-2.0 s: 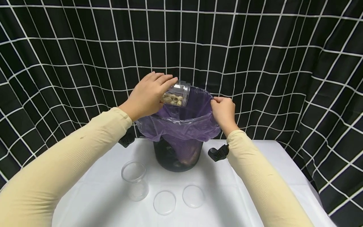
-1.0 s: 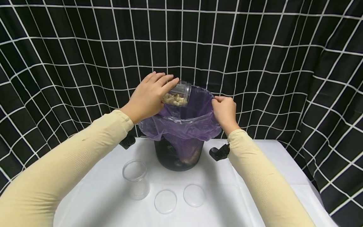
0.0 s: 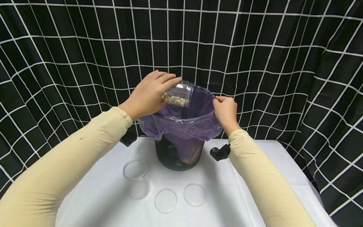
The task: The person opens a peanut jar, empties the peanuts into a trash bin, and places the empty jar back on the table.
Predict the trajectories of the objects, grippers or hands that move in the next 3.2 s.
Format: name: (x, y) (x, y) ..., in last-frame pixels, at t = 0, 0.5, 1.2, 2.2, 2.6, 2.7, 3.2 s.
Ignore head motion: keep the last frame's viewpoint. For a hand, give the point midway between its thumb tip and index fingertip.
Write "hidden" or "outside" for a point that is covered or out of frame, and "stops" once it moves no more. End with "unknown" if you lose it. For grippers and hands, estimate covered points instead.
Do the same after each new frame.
clear plastic jar: (176, 93) (174, 85) (177, 89) (177, 87) (181, 95) (180, 94) (179, 88)

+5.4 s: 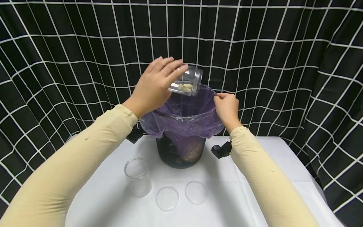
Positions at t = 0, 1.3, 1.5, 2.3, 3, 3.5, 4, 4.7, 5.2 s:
clear plastic jar: (183, 79) (186, 97) (186, 94) (185, 81) (183, 91) (180, 84) (174, 93) (169, 104) (166, 123)

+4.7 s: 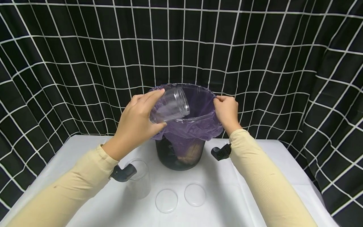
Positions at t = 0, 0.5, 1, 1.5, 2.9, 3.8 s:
clear plastic jar: (170, 105) (167, 124) (174, 142) (176, 160) (189, 197) hidden
left hand: (173, 108) (172, 127) (179, 142) (181, 158) (196, 191) unknown

